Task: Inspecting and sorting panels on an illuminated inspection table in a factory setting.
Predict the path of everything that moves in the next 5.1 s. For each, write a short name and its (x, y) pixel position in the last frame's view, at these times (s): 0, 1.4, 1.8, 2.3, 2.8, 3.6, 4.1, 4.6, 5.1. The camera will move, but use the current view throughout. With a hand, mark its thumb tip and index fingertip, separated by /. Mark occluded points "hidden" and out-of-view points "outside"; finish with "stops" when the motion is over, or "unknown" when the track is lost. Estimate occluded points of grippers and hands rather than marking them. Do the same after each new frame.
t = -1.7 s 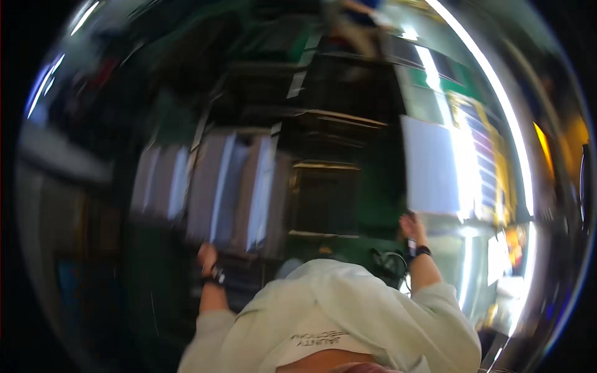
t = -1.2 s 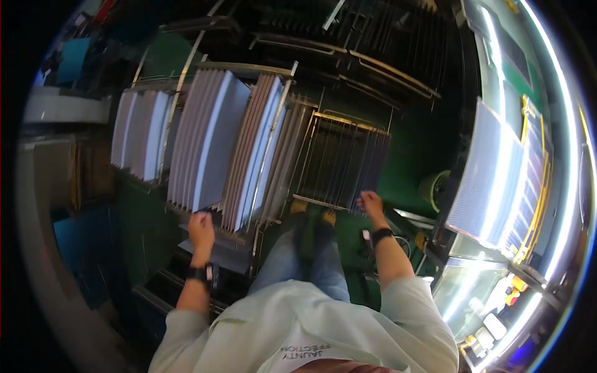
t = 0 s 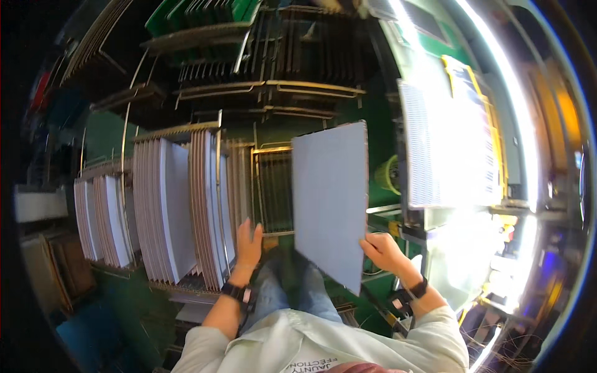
large white copper-edged panel: (330, 200) (452, 275) (458, 284) (431, 276) (441, 274) stops
large white copper-edged panel: (434, 147) (434, 147) (434, 147) (434, 147) (425, 147) (429, 155) (416, 155) (400, 140) (442, 155)
clear film sheet with faint markings: hidden hidden hidden hidden hidden (434, 156) (436, 159) (550, 146) (448, 241)
left hand: (256, 227)/(250, 222) (473, 239)/(459, 247) (482, 249)/(478, 237) (449, 187)/(450, 166) (398, 162)/(396, 167) (394, 154)/(410, 159) (384, 159)/(392, 166) (376, 153)/(371, 156) (434, 181)/(428, 189)
right hand: (361, 242)/(369, 247) (453, 319)/(449, 313) (440, 324)/(436, 318) (410, 300)/(402, 293) (434, 267)/(424, 264) (406, 229)/(417, 200) (426, 206)/(423, 206) (561, 220)/(564, 218) (428, 307)/(432, 303)

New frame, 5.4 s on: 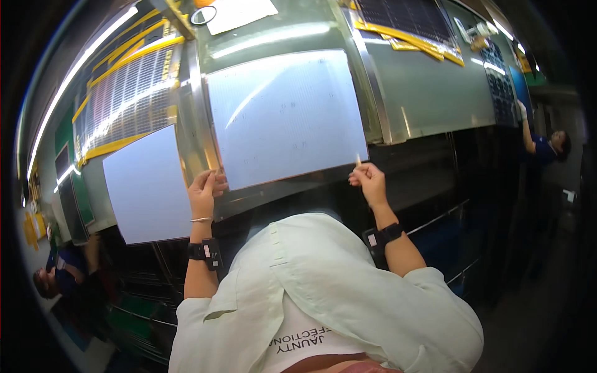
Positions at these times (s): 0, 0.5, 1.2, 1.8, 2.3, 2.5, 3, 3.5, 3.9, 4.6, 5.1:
large white copper-edged panel: (285, 114) (285, 114) (285, 114) (285, 114) (285, 114) (285, 114) (285, 114) (285, 114) (285, 114) (283, 115) (303, 98)
left hand: (212, 174)/(215, 171) (221, 149)/(225, 146) (223, 148)/(227, 144) (218, 149)/(222, 146) (215, 90)/(209, 86) (219, 86)/(208, 74) (218, 90)/(218, 79) (223, 92)/(214, 79) (221, 93)/(209, 80) (224, 185)/(233, 189) (155, 236)/(160, 244)
right hand: (356, 168)/(356, 169) (365, 158)/(368, 162) (369, 156)/(372, 159) (366, 157)/(370, 161) (369, 161)/(374, 165) (370, 162)/(374, 165) (371, 162)/(376, 164) (338, 72)/(342, 55) (349, 116)/(357, 94) (371, 134)/(357, 127) (392, 42)/(385, 45)

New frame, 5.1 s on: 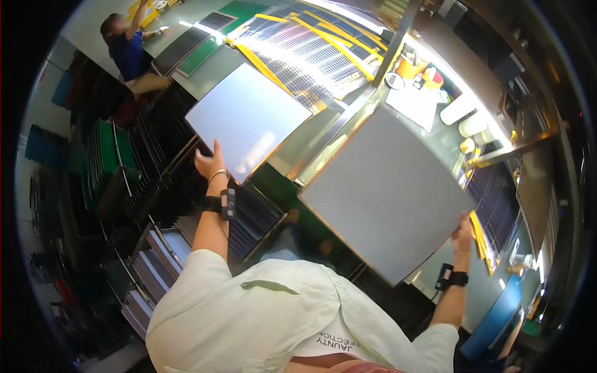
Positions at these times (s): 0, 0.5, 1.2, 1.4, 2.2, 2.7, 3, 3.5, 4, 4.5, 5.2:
large white copper-edged panel: (246, 119) (261, 116) (252, 143) (257, 141) (162, 207) (208, 216) (223, 217) (227, 211) (226, 204) stops
clear film sheet with dense pattern: hidden hidden (254, 143) (255, 142) (353, 43) (376, 185) (372, 191) stops
left hand: (220, 140)/(211, 148) (237, 174)/(241, 168) (218, 181)/(238, 164) (222, 177)/(240, 165) (158, 226)/(159, 228) (211, 228)/(212, 232) (228, 229)/(228, 231) (236, 227)/(235, 226) (235, 218)/(233, 220) stops
right hand: (466, 217)/(460, 215) (383, 163)/(371, 162) (265, 209)/(258, 194) (269, 197)/(270, 192) (539, 110)/(529, 96) (431, 251)/(436, 244) (442, 258)/(444, 255) (429, 240)/(432, 238) (424, 241)/(427, 240) stops

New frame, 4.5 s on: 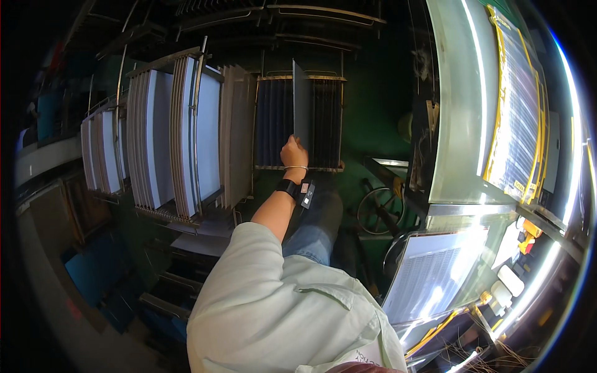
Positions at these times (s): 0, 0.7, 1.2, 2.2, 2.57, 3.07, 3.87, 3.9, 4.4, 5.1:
clear film sheet with dense pattern: (436, 279) (436, 279) (436, 279) (437, 281) (434, 284) (433, 282) (439, 295) (441, 294) (442, 286) (444, 288)
left hand: (300, 137)/(296, 136) (298, 137)/(295, 134) (299, 134)/(296, 132) (410, 219)/(409, 218) (408, 220)/(409, 218) (409, 217)/(409, 213) (426, 225)/(427, 222) (425, 229)/(427, 226) (415, 227)/(417, 223) (424, 235)/(436, 236)
right hand: (399, 316)/(400, 315) (398, 317)/(399, 316) (394, 321)/(395, 321) (371, 318)/(371, 317) (371, 316)/(367, 318) (371, 314)/(367, 315) (380, 322)/(377, 326) (380, 323)/(377, 327) (379, 323)/(376, 327) (441, 300)/(449, 304)

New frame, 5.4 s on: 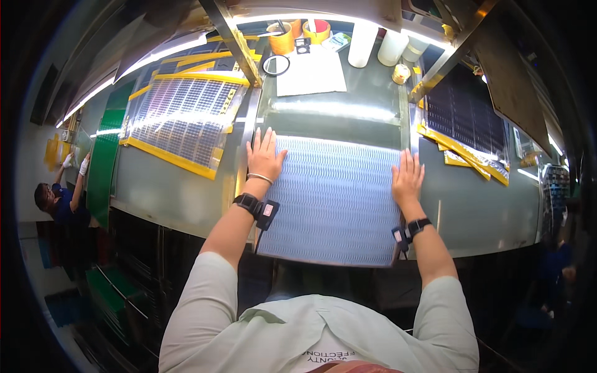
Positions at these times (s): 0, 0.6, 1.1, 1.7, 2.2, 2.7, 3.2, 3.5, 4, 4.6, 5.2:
large white copper-edged panel: (331, 200) (331, 200) (326, 205) outside hidden hidden hidden hidden hidden hidden hidden
long narrow patterned panel: hidden hidden hidden hidden hidden (122, 104) (164, 207) (176, 201) (164, 191) stops
small panel with striped film: (168, 33) (168, 33) (168, 33) (168, 33) (168, 33) (168, 33) (168, 33) (176, 3) (186, 184) hidden hidden
left hand: (284, 154)/(275, 136) (287, 175)/(265, 157) (244, 230)/(253, 233) (213, 165)/(197, 154) (220, 162)/(208, 149) (127, 188)/(151, 164) (184, 223)/(189, 220) (203, 213)/(208, 217) (223, 264)/(225, 265) outside outside
right hand: (396, 168)/(407, 152) (392, 276)/(398, 269) (395, 265)/(391, 257) outside (178, 42)/(166, 25) (191, 111)/(166, 111) (162, 54)/(153, 29) (173, 23)/(168, 12) (230, 179)/(207, 187) (254, 250)/(254, 246) (254, 272)/(257, 264)

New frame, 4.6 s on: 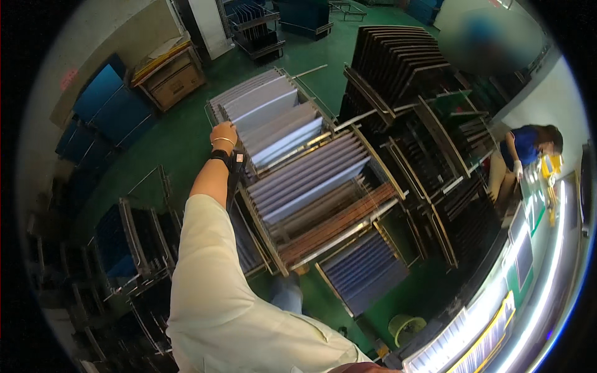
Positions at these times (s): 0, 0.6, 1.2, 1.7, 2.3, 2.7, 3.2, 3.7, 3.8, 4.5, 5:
small panel with striped film: hidden hidden hidden hidden (445, 348) (437, 336) (438, 337) (438, 340) (439, 340) (450, 354) (442, 346)
small white panel: hidden (270, 110) (300, 25) (451, 240) outside outside stops
left hand: (234, 126)/(230, 126) (249, 116)/(246, 117) (225, 37)/(224, 41) (410, 206)/(405, 208) (412, 352)/(410, 348) (434, 323)/(422, 318) (428, 319)/(422, 318) (426, 321)/(420, 324) (427, 319)/(421, 322) (447, 340)/(441, 342) (427, 333)/(425, 335)
right hand: (388, 361)/(388, 356) (378, 351)/(378, 349) (376, 318)/(378, 314) (444, 307)/(440, 297) outside outside (395, 348)/(410, 352) (401, 339)/(408, 347) (402, 339)/(410, 347) outside (404, 355)/(414, 356)

